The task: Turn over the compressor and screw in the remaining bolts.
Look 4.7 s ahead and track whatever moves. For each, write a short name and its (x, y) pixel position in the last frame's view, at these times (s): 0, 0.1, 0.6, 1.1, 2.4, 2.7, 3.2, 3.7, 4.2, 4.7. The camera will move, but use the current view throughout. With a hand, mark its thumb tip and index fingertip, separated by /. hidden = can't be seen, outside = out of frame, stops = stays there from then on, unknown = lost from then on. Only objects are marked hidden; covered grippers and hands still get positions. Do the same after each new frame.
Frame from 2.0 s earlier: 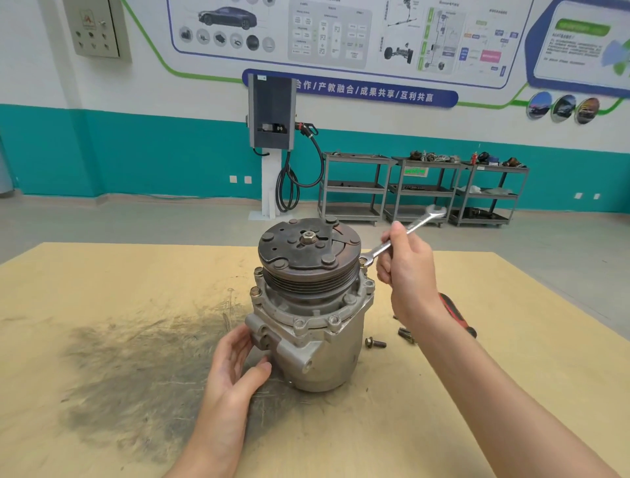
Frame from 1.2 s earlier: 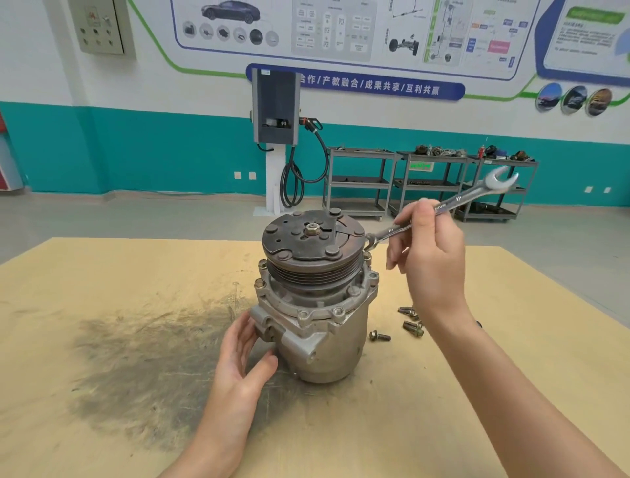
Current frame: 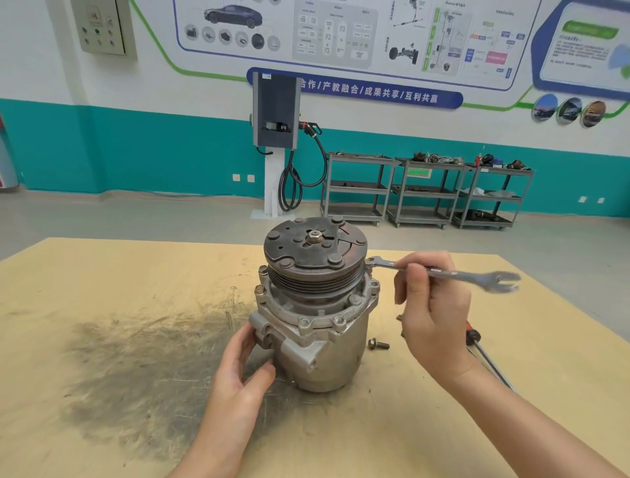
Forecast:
small silver open-end wrench: (438, 273) (461, 248) (413, 227) (403, 233) (391, 226) (422, 223) (406, 348) (405, 355) stops
dark flange bolt: (378, 345) (378, 345) (378, 345) (378, 345) (378, 345) (378, 345) (378, 345) (371, 350) (435, 337) hidden
right hand: (413, 259)/(399, 263) (445, 232)/(422, 245) (416, 214)/(401, 228) (397, 221)/(390, 235) (385, 228)/(371, 245) (419, 219)/(407, 232) (404, 344)/(422, 358) (367, 347)/(374, 338) (440, 327)/(443, 329) (402, 308)/(407, 300)

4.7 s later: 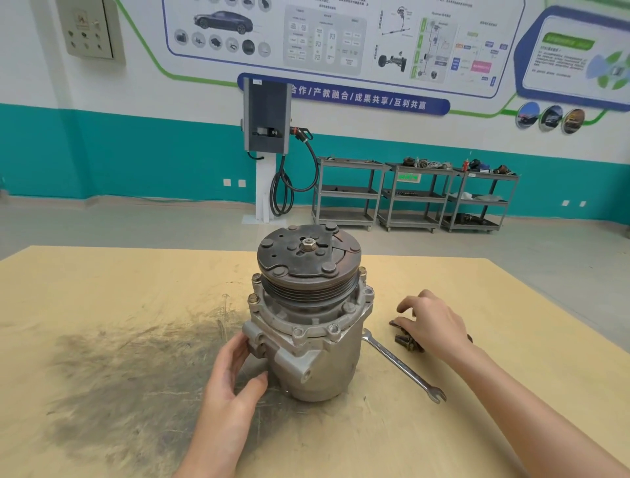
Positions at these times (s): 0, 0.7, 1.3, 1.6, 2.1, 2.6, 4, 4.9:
brass-headed flange bolt: hidden hidden (388, 276) (380, 281) (373, 280) (371, 278) (372, 275) (375, 280)
right hand: (394, 314)/(399, 305) (399, 311)/(402, 310) (383, 280)/(380, 273) (374, 286)/(373, 273) (371, 283)/(364, 271) (372, 278)/(358, 263) (374, 271)/(359, 260) (373, 283)/(365, 272)

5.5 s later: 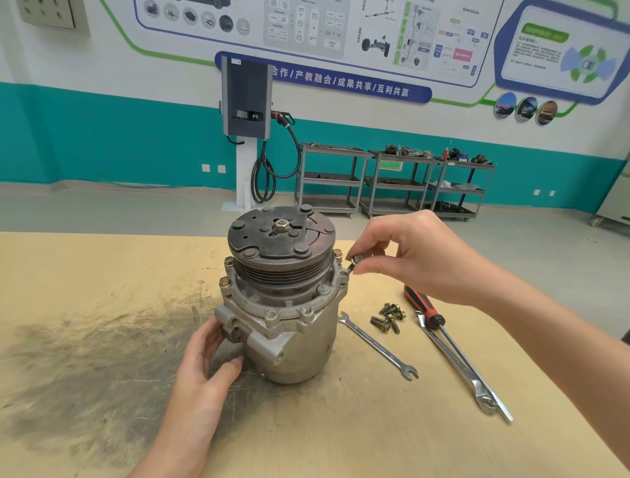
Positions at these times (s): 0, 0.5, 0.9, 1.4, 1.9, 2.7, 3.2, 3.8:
right hand: (348, 268)/(343, 258) (335, 262)/(333, 252) (337, 260)/(334, 250) (341, 270)/(338, 261) (335, 273)/(330, 255) (332, 268)/(340, 267) (334, 267)/(339, 263) (345, 265)/(335, 258)

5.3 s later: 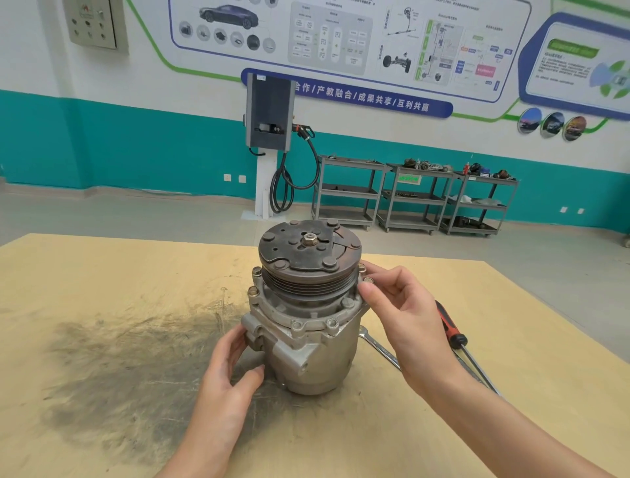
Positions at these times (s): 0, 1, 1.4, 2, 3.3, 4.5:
right hand: (360, 285)/(363, 288) (361, 283)/(364, 282) (360, 284)/(367, 286) (367, 284)/(357, 279) (368, 283)/(356, 276) (362, 285)/(367, 284)

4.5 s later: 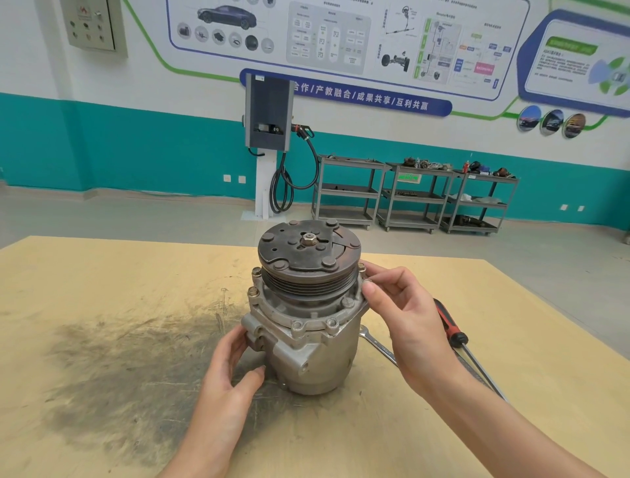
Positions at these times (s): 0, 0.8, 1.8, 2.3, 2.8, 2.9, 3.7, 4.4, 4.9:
right hand: (362, 284)/(367, 283) (366, 285)/(359, 275) (357, 282)/(361, 285) (362, 278)/(360, 284) (360, 278)/(358, 285) (356, 280)/(361, 285) (361, 280)/(360, 284) (398, 292)/(413, 298) (431, 296)/(440, 291)

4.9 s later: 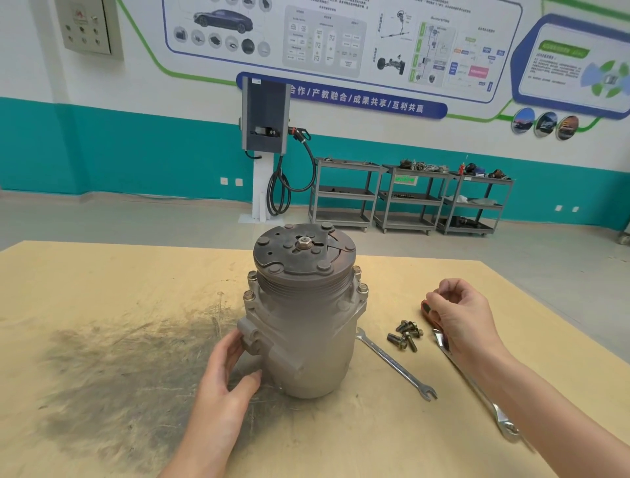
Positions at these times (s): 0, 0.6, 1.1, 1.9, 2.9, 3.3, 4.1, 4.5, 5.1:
steel flange bolt: hidden hidden hidden (404, 331) (339, 311) (328, 317) (336, 323) (331, 322) (330, 316)
right hand: (426, 298)/(435, 293) (413, 324)/(406, 318) (391, 332)/(391, 327) (401, 336)/(398, 324) (326, 325)/(334, 305) (319, 322)/(326, 314) (335, 330)/(339, 326) (324, 325)/(325, 321) (299, 326)/(334, 320)

